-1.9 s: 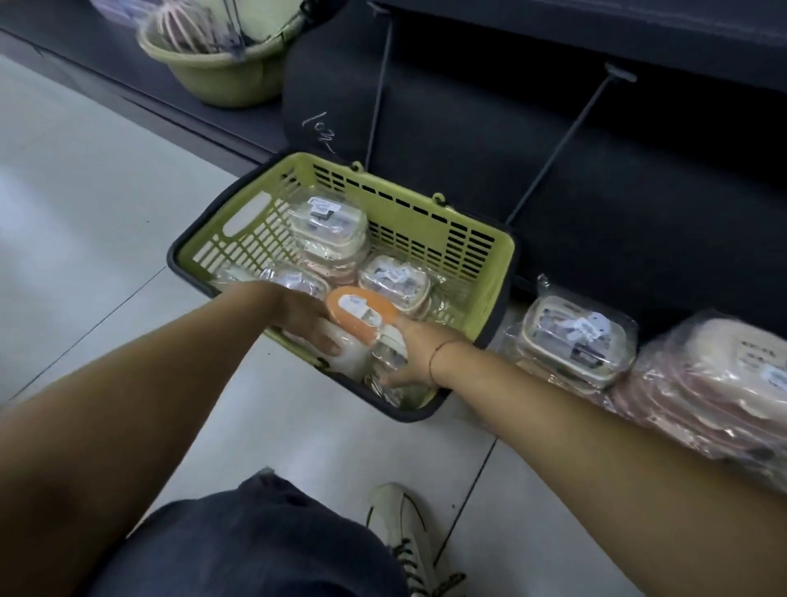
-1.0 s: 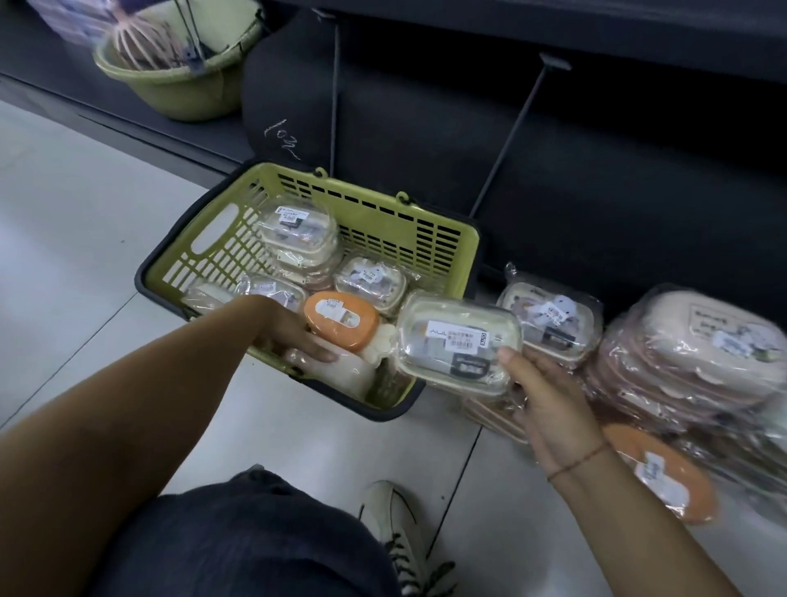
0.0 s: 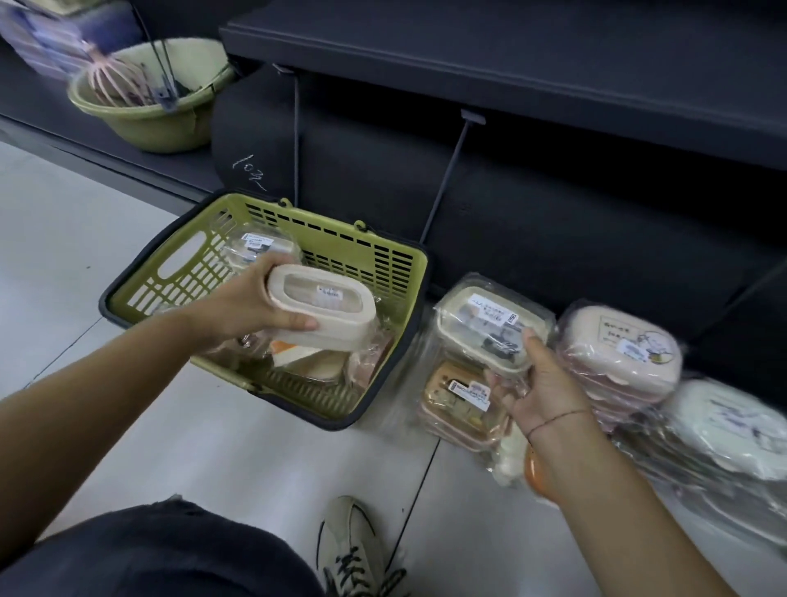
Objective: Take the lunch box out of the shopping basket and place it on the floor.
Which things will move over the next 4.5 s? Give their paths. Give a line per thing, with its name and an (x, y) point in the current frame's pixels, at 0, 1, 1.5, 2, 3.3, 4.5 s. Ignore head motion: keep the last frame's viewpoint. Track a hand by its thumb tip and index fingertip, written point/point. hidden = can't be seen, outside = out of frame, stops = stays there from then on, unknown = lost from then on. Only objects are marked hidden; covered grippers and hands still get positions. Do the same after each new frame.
white lunch box with window lid: (322, 304) (349, 305) (671, 380) outside hidden hidden
orange carrot-shaped lunch box: (293, 352) (293, 352) (293, 352) (293, 352) (293, 352) (338, 317)
left hand: (315, 331)/(306, 270) (351, 341)/(334, 263) (677, 450)/(663, 302) outside/(758, 418) (253, 297)/(225, 292) (269, 324)/(269, 326)
right hand: (516, 328)/(508, 338) (507, 327)/(506, 350) (738, 414)/(698, 401) outside (306, 312)/(346, 295) (312, 257)/(329, 243)

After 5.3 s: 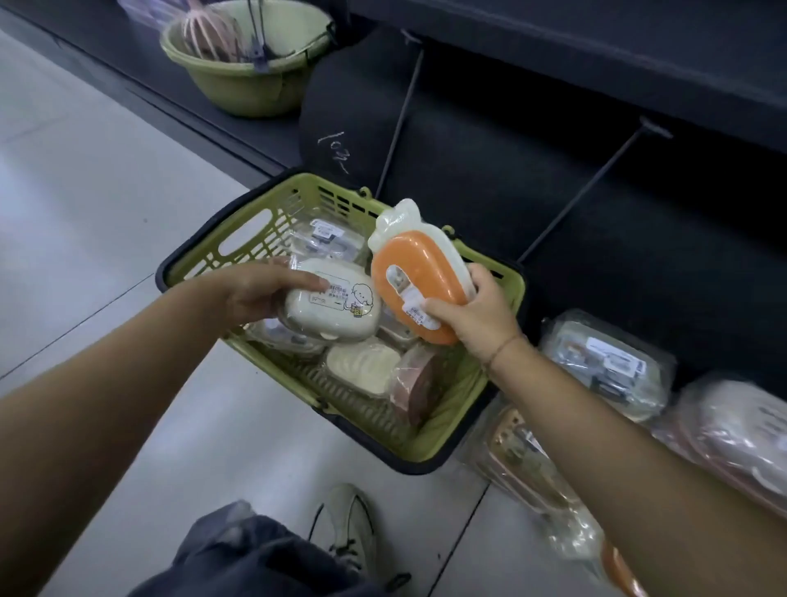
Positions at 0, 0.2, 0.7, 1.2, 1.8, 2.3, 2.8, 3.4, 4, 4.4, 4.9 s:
orange carrot-shaped lunch box: (421, 281) (639, 362) outside (688, 581) (706, 573) stops
pale mint cartoon lunch box: (330, 299) (407, 316) (585, 469) (616, 501) (649, 539) outside outside outside stops
cream lunch box with clear printed lid: (396, 306) (396, 306) (396, 306) (396, 306) (396, 306) (396, 306) (396, 306) (396, 306) (396, 306) (392, 310) (404, 289)
left hand: (333, 296)/(336, 289) (416, 325)/(404, 296) (658, 493)/(571, 400) (721, 541)/(582, 425) outside/(601, 461) outside outside outside (326, 231)/(300, 247) (327, 222)/(320, 246) (336, 217)/(331, 233)
right hand: (416, 303)/(439, 277) (710, 399)/(677, 351) outside (736, 571)/outside (756, 585)/(682, 591) outside outside outside (427, 311)/(449, 307) (392, 291)/(410, 314) (393, 288)/(427, 295)

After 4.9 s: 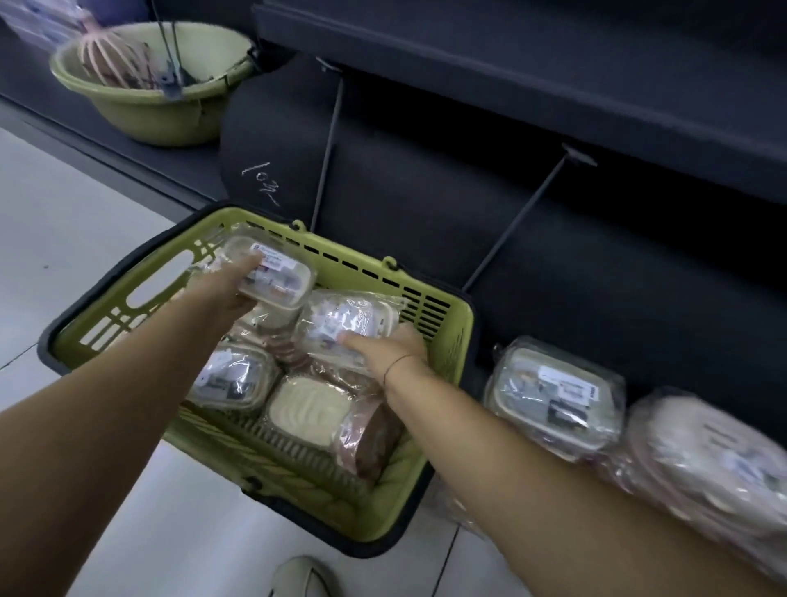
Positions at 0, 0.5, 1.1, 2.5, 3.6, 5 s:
cream lunch box with clear printed lid: (348, 329) (607, 369) (595, 376) (581, 384) stops
cream lunch box with clear printed lid: (267, 273) (458, 283) (520, 339) (621, 332) hidden (624, 335)
cream lunch box with clear printed lid: (231, 375) (231, 375) (231, 375) (231, 375) (235, 385) (623, 281)
pink cartoon lunch box: (365, 434) (365, 434) (365, 434) hidden (360, 439) outside
left hand: (265, 257)/(262, 273) (451, 248)/(406, 274) (535, 321)/(471, 330) (498, 455)/(449, 395) (263, 364)/(231, 356) (665, 217)/(542, 254)
right hand: (334, 332)/(374, 332) (649, 369)/(610, 389) (632, 367)/(645, 377) (687, 310)/(700, 321) (311, 441)/(355, 401) outside

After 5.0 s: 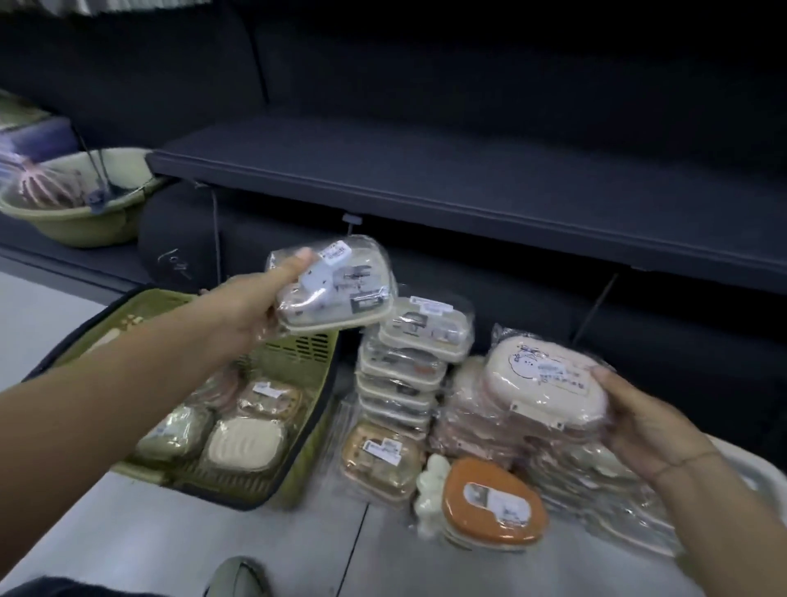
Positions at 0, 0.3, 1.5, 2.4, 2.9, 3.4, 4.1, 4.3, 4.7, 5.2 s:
cream lunch box with clear printed lid: (332, 287) (363, 320) (428, 285) hidden hidden (435, 285) stops
pink cartoon lunch box: (546, 384) (518, 378) (509, 381) stops
tan lunch box with clear lid: (269, 399) (269, 399) (269, 399) (263, 397) (267, 399) (268, 358) (376, 448) (370, 443) (378, 442) (403, 452)
pale mint cartoon lunch box: (188, 356) (188, 356) (188, 356) (194, 356) (203, 357) (195, 326) (265, 390) (268, 383) (284, 393) (429, 438)
left hand: (318, 254)/(321, 280) (342, 284)/(347, 319) (336, 404)/(317, 374) (170, 337)/(141, 352) (206, 352)/(170, 361) (174, 307)/(172, 326) (245, 365)/(242, 385) (250, 360)/(239, 382) (266, 367)/(258, 387) (413, 416)/(411, 434)
right hand: (590, 372)/(563, 373) (547, 363)/(543, 369) (446, 252)/(460, 278) (250, 379)/(257, 396) (259, 381)/(260, 394) (252, 359)/(286, 345) (383, 458)/(394, 461) (374, 444)/(388, 470) (390, 455)/(391, 473) (472, 438)/(444, 460)

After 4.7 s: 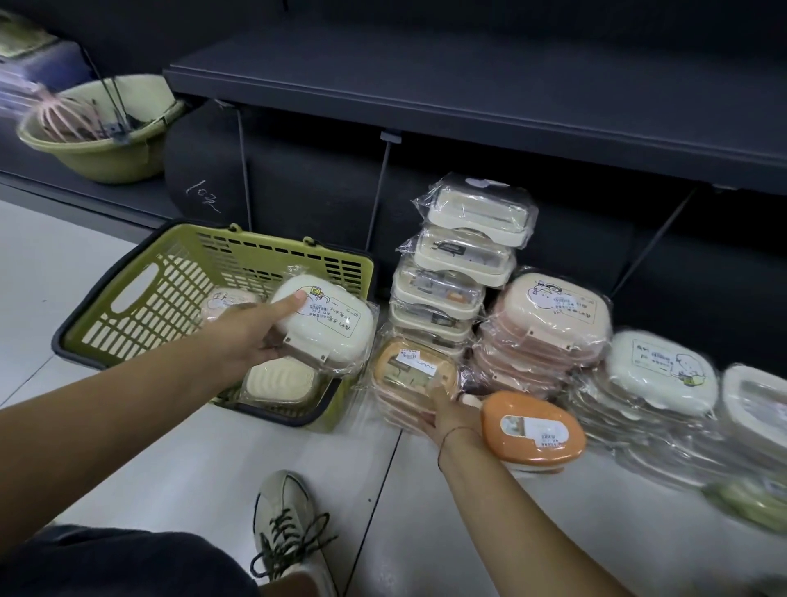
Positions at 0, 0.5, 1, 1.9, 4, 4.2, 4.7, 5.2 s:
pale mint cartoon lunch box: (323, 322) (482, 366) (718, 356) hidden (683, 356) stops
cream ribbed lunch box: (280, 380) (280, 380) (280, 380) (280, 380) (688, 476) (643, 509) (605, 487) (630, 505)
green cartoon lunch box: (214, 361) (214, 361) (214, 361) (214, 361) (525, 332) (546, 374) (522, 410) (547, 373)
left hand: (306, 295)/(298, 315) (463, 339)/(457, 360) (642, 365)/(601, 298) (282, 284)/(266, 285) (535, 305)/(527, 315) (589, 363)/(528, 351) (565, 399)/(504, 386) (577, 359)/(521, 345)
right hand: (426, 385)/(427, 401) (521, 365)/(488, 386) (751, 355)/(744, 357) (341, 307)/(360, 282) (731, 485)/(687, 487) (670, 511)/(661, 534) (626, 509)/(644, 515) (635, 395)/(573, 394)

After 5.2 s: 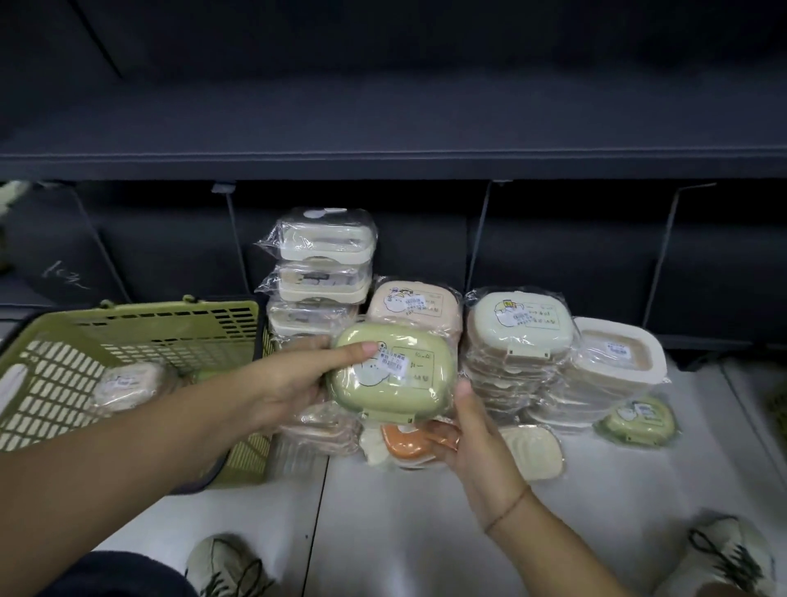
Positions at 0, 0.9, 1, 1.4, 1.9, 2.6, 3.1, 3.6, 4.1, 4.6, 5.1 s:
green cartoon lunch box: (392, 372) (726, 406) (688, 410) (641, 407) (691, 382) hidden hidden hidden hidden hidden hidden
pink cartoon lunch box: (130, 388) (130, 388) (130, 388) (130, 388) (130, 388) (130, 388) (155, 378) (192, 364) (191, 354) (242, 377) (225, 384)
pink cartoon lunch box: hidden hidden hidden hidden hidden hidden (132, 394) (166, 391) (180, 392) (192, 394) (149, 392)
left hand: (383, 359)/(375, 351) (679, 390)/(650, 335) (664, 395)/(638, 340) (658, 401)/(618, 358) (630, 342)/(604, 326) (95, 377)/(87, 401) (106, 380)/(125, 394) (176, 377)/(117, 401) (170, 393)/(164, 400) (181, 370)/(182, 396) (150, 376)/(159, 395)
right hand: (449, 374)/(427, 383) (760, 404)/(756, 414) (717, 409)/(718, 419) (663, 408)/(679, 415) (732, 250)/(730, 250) (139, 371)/(170, 379) (133, 368)/(177, 382) (198, 351)/(205, 363) (197, 336)/(205, 344) (225, 373)/(248, 377) (198, 373)/(244, 380)

